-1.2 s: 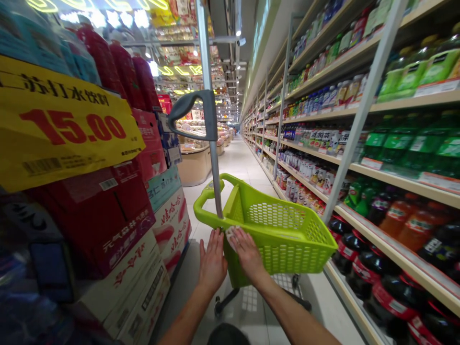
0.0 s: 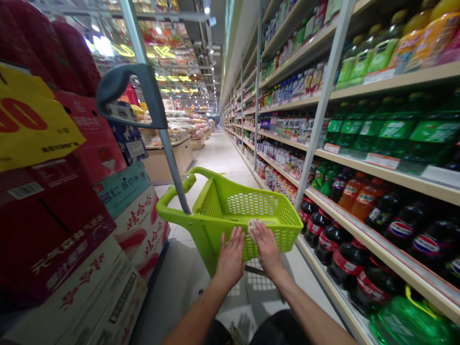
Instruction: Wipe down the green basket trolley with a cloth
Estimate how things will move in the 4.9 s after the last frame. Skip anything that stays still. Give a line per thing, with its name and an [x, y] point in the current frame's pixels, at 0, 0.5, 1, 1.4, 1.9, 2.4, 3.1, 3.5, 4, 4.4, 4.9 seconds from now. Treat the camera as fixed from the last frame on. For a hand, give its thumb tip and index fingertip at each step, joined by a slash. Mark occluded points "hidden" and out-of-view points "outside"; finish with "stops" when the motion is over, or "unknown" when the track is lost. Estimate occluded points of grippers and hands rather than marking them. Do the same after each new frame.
small white cloth: [253, 226] [270, 234] [283, 247] [295, 244] [291, 231] [269, 222] [242, 229] [230, 230] [201, 221] [186, 220] [171, 197]
left hand: [240, 257]/[245, 234] [253, 256]/[259, 234] [271, 258]/[275, 237] [276, 257]/[279, 236] [262, 253]/[266, 232] [251, 250]/[255, 230] [226, 252]/[230, 232] [210, 254]/[216, 232] [187, 256]/[192, 232] [176, 256]/[177, 232] [164, 222]/[163, 200]
right hand: [262, 244]/[252, 233] [278, 249]/[268, 236] [291, 255]/[279, 242] [303, 252]/[293, 239] [299, 248]/[290, 233] [279, 242]/[270, 228] [253, 248]/[242, 234] [241, 245]/[230, 233] [215, 239]/[203, 227] [199, 240]/[186, 229] [176, 203]/[162, 199]

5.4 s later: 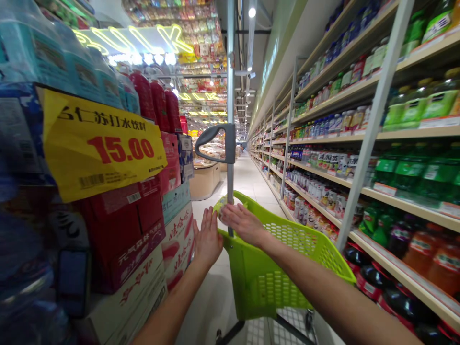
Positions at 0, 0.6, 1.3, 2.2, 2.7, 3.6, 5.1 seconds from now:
small white cloth: [222, 211] [246, 240] [293, 255] [344, 274] [323, 266] [301, 259] [251, 243]
left hand: [216, 233]/[215, 212] [238, 250]/[243, 229] [262, 266]/[263, 247] [283, 279]/[284, 258] [276, 274]/[277, 253] [258, 268]/[260, 247] [226, 255]/[226, 234]
right hand: [229, 221]/[218, 215] [254, 253]/[247, 241] [302, 271]/[290, 254] [349, 289]/[337, 271] [329, 281]/[317, 264] [306, 272]/[294, 255] [259, 258]/[249, 241]

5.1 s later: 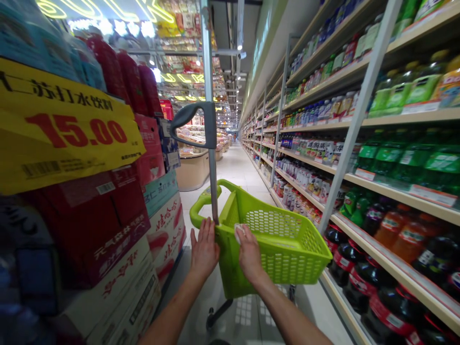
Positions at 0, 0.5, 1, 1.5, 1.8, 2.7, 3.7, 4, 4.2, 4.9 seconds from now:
green basket trolley: [260, 239] [260, 239] [260, 239] [260, 239] [260, 239] [260, 239] [260, 239] [261, 236] [263, 239] [263, 248]
small white cloth: [239, 230] [225, 209] [210, 207] [224, 256] [241, 264] [285, 259] [321, 262] [330, 245] [312, 248] [269, 244]
left hand: [213, 243]/[213, 222] [206, 239]/[208, 218] [201, 241]/[204, 220] [207, 252]/[211, 230] [222, 255]/[228, 233] [271, 271]/[275, 248] [298, 276]/[303, 254] [267, 256]/[268, 237] [262, 255]/[260, 237] [252, 259]/[252, 240]
right hand: [246, 244]/[236, 228] [234, 218]/[224, 207] [216, 219]/[206, 214] [232, 267]/[221, 258] [248, 266]/[237, 256] [298, 278]/[284, 261] [335, 279]/[322, 263] [341, 264]/[332, 248] [312, 252]/[302, 242] [277, 255]/[266, 242]

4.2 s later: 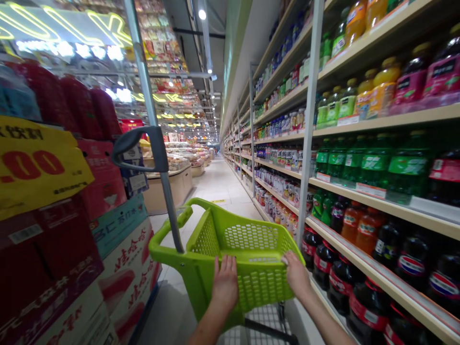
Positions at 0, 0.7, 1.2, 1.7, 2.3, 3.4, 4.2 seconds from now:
green basket trolley: [230, 262] [229, 272] [219, 290] [222, 303] [228, 301] [220, 300] [212, 318]
small white cloth: [285, 259] [243, 263] [230, 262] [208, 280] [225, 275] [231, 248] [264, 285]
left hand: [234, 279]/[233, 257] [221, 287]/[222, 263] [169, 278]/[170, 263] [189, 291]/[186, 279] [212, 300]/[209, 285] [222, 301]/[219, 289] [260, 325]/[245, 276]
right hand: [285, 263]/[276, 254] [251, 275]/[240, 262] [235, 269]/[229, 260] [219, 291]/[206, 264] [232, 293]/[217, 277] [244, 266]/[232, 245] [271, 291]/[256, 273]

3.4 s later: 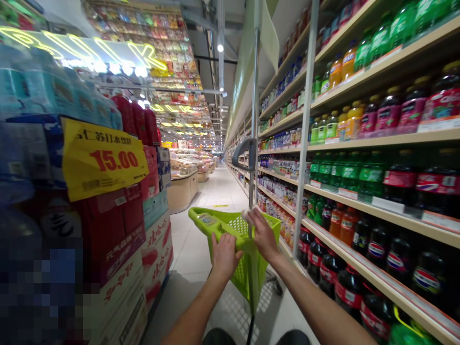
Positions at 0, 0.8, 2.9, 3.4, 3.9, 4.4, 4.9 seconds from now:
green basket trolley: [241, 241] [237, 249] [239, 252] [234, 253] [235, 253] [238, 252] [248, 255]
small white cloth: [247, 216] [266, 239] hidden [258, 230] [232, 230] [242, 239] [239, 239]
left hand: [240, 249]/[238, 243] [264, 259]/[254, 237] [253, 240]/[258, 237] [249, 243]/[257, 236] unknown
right hand: [255, 226]/[248, 213] [271, 241]/[262, 233] unknown

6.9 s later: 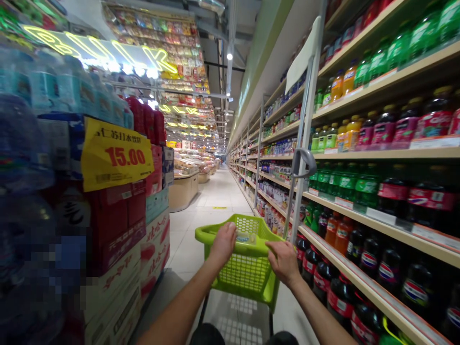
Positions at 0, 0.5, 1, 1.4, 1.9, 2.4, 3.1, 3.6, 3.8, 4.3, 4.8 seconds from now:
small white cloth: [233, 228] [233, 232] [238, 237] [263, 248] [255, 241] [254, 238] [273, 235] [260, 238] [287, 235] [276, 236] [278, 234]
left hand: [238, 233]/[241, 230] [239, 236]/[241, 229] [233, 257]/[230, 231] [226, 247]/[224, 231] [226, 246]/[224, 231] [230, 246]/[227, 231] [238, 246]/[234, 232] stops
right hand: [270, 250]/[265, 245] [271, 249]/[265, 245] [233, 241]/[240, 228] [265, 243]/[261, 236] [257, 251]/[251, 237] [260, 250]/[253, 235] [274, 244]/[267, 230] [268, 251]/[260, 237] [286, 248]/[278, 234] [278, 248]/[269, 237] [281, 247]/[271, 236]

